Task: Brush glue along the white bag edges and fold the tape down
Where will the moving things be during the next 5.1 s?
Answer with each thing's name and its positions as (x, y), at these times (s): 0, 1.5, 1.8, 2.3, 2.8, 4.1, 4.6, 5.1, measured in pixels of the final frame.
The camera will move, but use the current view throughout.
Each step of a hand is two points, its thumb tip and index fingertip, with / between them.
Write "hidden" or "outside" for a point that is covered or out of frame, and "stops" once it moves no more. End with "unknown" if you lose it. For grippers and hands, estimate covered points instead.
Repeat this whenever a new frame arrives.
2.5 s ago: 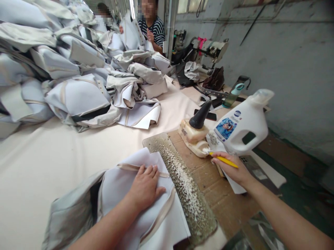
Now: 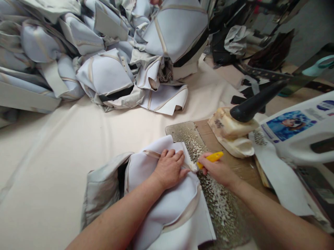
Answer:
yellow-handled glue brush: (208, 160) (232, 197) (230, 229) outside (245, 241) (206, 134) (233, 146) (218, 145)
white and grey bag with beige tape: (149, 194) (148, 197) (147, 195) (146, 194) (148, 198) (149, 198) (149, 209) (148, 207)
left hand: (190, 171)/(186, 157) (198, 203)/(198, 182) (195, 231)/(193, 211) (193, 231)/(194, 211) (192, 232)/(194, 211) (166, 237)/(178, 229) outside/(143, 236) (149, 135)/(146, 132)
right hand: (200, 158)/(202, 166) (217, 190)/(220, 203) (217, 216)/(224, 234) outside (226, 232)/(221, 232) (198, 131)/(196, 136) (224, 140)/(219, 142) unknown

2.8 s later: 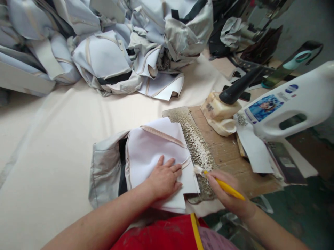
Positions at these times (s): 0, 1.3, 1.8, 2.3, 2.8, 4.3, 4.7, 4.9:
yellow-handled glue brush: (219, 183) (197, 112) (216, 118) (206, 120) (196, 121) (194, 122) (193, 127) (197, 126)
white and grey bag with beige tape: (146, 165) (148, 163) (149, 161) (147, 165) (153, 160) stops
left hand: (182, 185)/(184, 173) (162, 188)/(171, 183) (133, 188)/(145, 177) (148, 107)/(145, 108) (184, 144)/(181, 134) (181, 142)/(178, 134) (189, 153)/(186, 144) (189, 153)/(185, 143)
right hand: (207, 179)/(203, 180) (190, 110)/(188, 115) (210, 113)/(206, 117) unknown

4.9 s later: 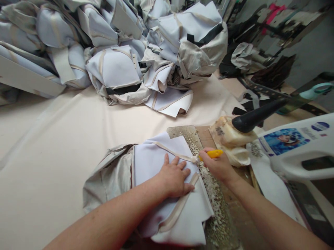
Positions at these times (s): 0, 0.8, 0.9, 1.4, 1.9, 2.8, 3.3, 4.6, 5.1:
yellow-handled glue brush: (208, 156) (222, 182) (225, 177) (223, 177) (250, 208) (265, 237) (244, 232) hidden (159, 148)
white and grey bag with beige tape: (151, 189) (148, 184) (148, 183) (148, 181) (147, 177) (146, 177) (147, 174) (28, 164) outside
left hand: (196, 188)/(192, 172) (196, 188)/(192, 172) (196, 188)/(192, 172) (197, 188)/(192, 172) (212, 236)/(207, 206) (211, 237)/(208, 206) (209, 238)/(208, 207) unknown
right hand: (200, 153)/(201, 160) (212, 176)/(216, 187) (214, 172)/(216, 183) (217, 174)/(217, 186) (237, 195)/(231, 203) (242, 221)/(242, 239) (230, 217)/(229, 233) unknown

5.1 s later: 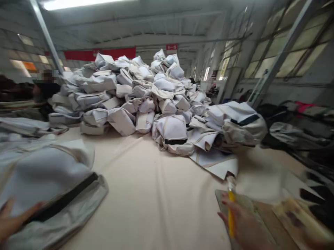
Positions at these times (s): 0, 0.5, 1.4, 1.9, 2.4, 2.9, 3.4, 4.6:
yellow-handled glue brush: (231, 207) (212, 145) (221, 158) (227, 179) (236, 211) outside outside hidden
white and grey bag with beige tape: (109, 202) (118, 193) stops
white and grey bag with black band: (172, 134) (172, 134) (173, 144) (165, 167) (148, 228) outside outside outside
white bag with beige tape stripes: (215, 162) (209, 157) (208, 150) (218, 167) stops
right hand: (221, 213)/(220, 202) (214, 150)/(209, 147) (219, 164)/(215, 161) unknown

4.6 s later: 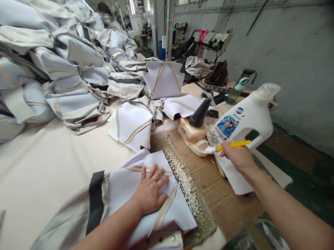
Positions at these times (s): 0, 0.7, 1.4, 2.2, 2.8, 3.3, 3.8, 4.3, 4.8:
yellow-handled glue brush: hidden (227, 155) (230, 158) (183, 150) (169, 147) (172, 153) (184, 168) (191, 184) (194, 192)
white and grey bag with black band: (128, 205) (125, 206) (125, 215) (125, 215) (124, 213) (126, 212) (124, 213) (123, 210) (120, 213)
left hand: (169, 197)/(169, 180) (168, 198)/(169, 180) (168, 200)/(168, 181) (160, 179)/(161, 172) (160, 179)/(160, 172) (160, 179)/(161, 171) (160, 179)/(161, 172) (161, 178)/(161, 171) (177, 237)/(173, 219)

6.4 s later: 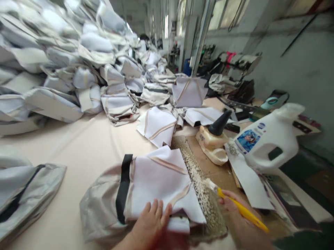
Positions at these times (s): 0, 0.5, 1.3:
yellow-handled glue brush: (237, 206) (271, 198) (225, 176)
white and grey bag with black band: (144, 191) (143, 193) (162, 196)
left hand: (161, 218)/(170, 205) (140, 160)/(151, 151) (160, 152)/(161, 151)
right hand: (227, 199)/(223, 194) (255, 187)/(250, 189) (217, 174)/(214, 170)

